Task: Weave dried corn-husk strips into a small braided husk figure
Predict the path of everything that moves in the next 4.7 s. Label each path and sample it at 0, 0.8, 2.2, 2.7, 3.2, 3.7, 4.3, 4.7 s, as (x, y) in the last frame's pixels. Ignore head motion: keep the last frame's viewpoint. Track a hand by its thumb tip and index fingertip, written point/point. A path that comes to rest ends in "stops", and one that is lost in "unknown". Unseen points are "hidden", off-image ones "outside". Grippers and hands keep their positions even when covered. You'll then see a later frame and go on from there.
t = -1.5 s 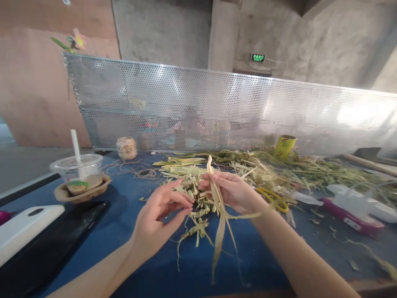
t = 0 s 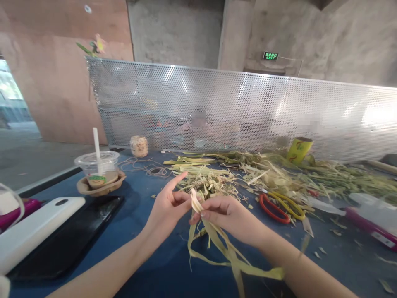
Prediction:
bunch of dried corn-husk strips: (213, 232) (195, 241) (202, 247) (192, 236) (190, 209) (199, 194) (195, 194) (193, 220)
left hand: (200, 197)/(184, 172) (183, 201)/(173, 170) (195, 205)/(181, 169) (188, 192)/(174, 165) (170, 176)/(158, 163) (166, 173)/(160, 168) (160, 167)/(158, 157) (149, 172)/(183, 165)
right hand: (197, 213)/(191, 223) (180, 205)/(180, 220) (202, 221)/(196, 239) (189, 219)/(206, 212) (200, 240)/(201, 236) (246, 225)/(232, 224) (225, 201)/(211, 192) (231, 192)/(224, 198)

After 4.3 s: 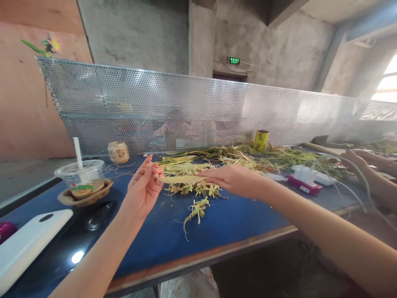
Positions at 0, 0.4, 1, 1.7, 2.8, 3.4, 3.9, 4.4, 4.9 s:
bunch of dried corn-husk strips: (186, 180) (187, 197) (178, 213) (168, 186) (126, 154) (112, 154) (118, 156) (119, 157) (102, 156)
short piece of brown twine: hidden hidden hidden hidden (141, 194) (144, 189) (146, 172) (145, 168) (148, 182)
left hand: (155, 164)/(153, 156) (151, 167)/(174, 161) unknown
right hand: (209, 180)/(198, 177) (212, 173)/(208, 179) (190, 181)/(190, 188) (189, 178)/(176, 169) unknown

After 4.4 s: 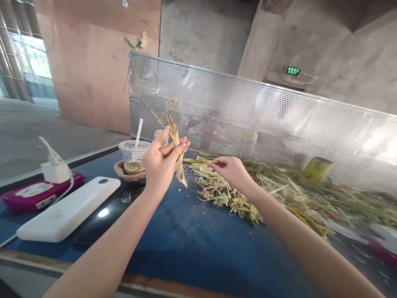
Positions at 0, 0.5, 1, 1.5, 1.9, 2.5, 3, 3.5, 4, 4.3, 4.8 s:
bunch of dried corn-husk strips: (177, 145) (164, 140) (210, 174) (226, 191) (230, 196) (230, 198) (232, 198) (231, 192) (237, 196) (239, 198) (242, 194)
short piece of brown twine: (208, 166) (205, 182) (251, 163) (282, 179) (284, 182) (317, 189) (317, 195) (316, 190) (345, 192) (353, 192) (298, 192)
left hand: (184, 144)/(171, 129) (174, 137)/(162, 124) (221, 173)/(177, 133) (239, 192)/(205, 152) (243, 196)/(208, 150) (242, 195)/(209, 159) (243, 193)/(206, 157) (240, 190)/(200, 152) (246, 196)/(200, 153) (248, 201)/(209, 157) (239, 183)/(204, 153)
right hand: (213, 166)/(210, 169) (207, 184)/(205, 189) (236, 168)/(229, 167) (242, 184)/(232, 182) (244, 185)/(236, 183) (245, 189)/(235, 186) (243, 192)/(235, 192) (241, 186)/(239, 187) (245, 187)/(249, 191) (247, 186)/(251, 191) (244, 193)/(250, 198)

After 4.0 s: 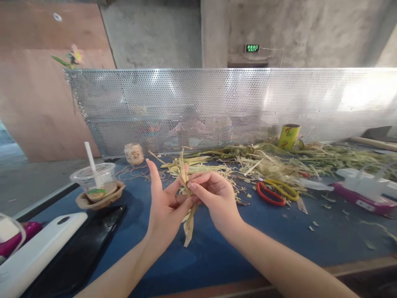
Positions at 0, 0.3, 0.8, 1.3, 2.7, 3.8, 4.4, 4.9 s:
bunch of dried corn-husk strips: (187, 195) (190, 197) (193, 191) (189, 191) (211, 204) (207, 210) (203, 195) (200, 198)
short piece of brown twine: (186, 186) (187, 187) (185, 191) hidden (189, 194) (192, 200) (190, 189) (187, 193)
left hand: (197, 192)/(148, 163) (199, 196)/(161, 164) (185, 183)/(157, 160) (185, 180)/(159, 151) (190, 198)/(142, 157) (188, 199)/(163, 161) (185, 193)/(153, 157) (182, 193)/(145, 158)
right hand: (189, 185)/(195, 188) (189, 184)/(197, 187) (190, 192)/(196, 195) (198, 193)/(198, 200) (189, 192)/(194, 181) (198, 200)/(193, 198) (200, 191)/(193, 191) (195, 190)/(191, 196)

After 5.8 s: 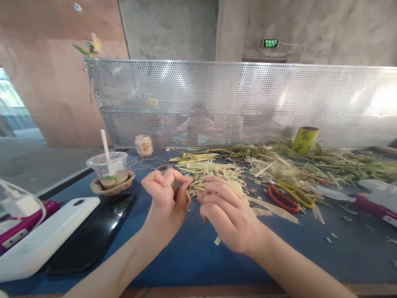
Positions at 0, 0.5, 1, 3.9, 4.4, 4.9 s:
bunch of dried corn-husk strips: (249, 203) (204, 199) (206, 199) (215, 201) stops
short piece of brown twine: (193, 190) (193, 183) (200, 193) (206, 199) (207, 197) (206, 195)
left hand: (190, 181)/(185, 187) (184, 169)/(173, 151) (191, 187)/(182, 146) (196, 201)/(165, 147) (197, 195)/(169, 143) (194, 197)/(188, 155)
right hand: (210, 204)/(206, 222) (210, 200)/(209, 217) (210, 200)/(208, 207) (212, 198)/(210, 200) (211, 197)/(207, 199) (217, 191)/(212, 196)

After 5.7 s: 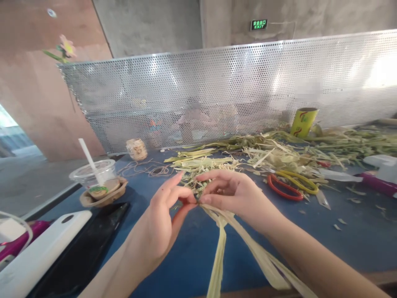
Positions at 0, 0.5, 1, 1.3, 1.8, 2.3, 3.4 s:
bunch of dried corn-husk strips: (214, 213) (216, 249) (218, 244) (213, 228) (214, 219) (210, 210) (201, 207)
short piece of brown twine: (198, 204) (203, 215) (208, 229) (202, 214) hidden hidden (195, 204)
right hand: (200, 201)/(197, 184) (210, 235)/(197, 196) (212, 234)/(195, 193) (205, 216)/(197, 187) (205, 203)/(192, 191) (200, 211)/(196, 188) (203, 207)/(202, 212)

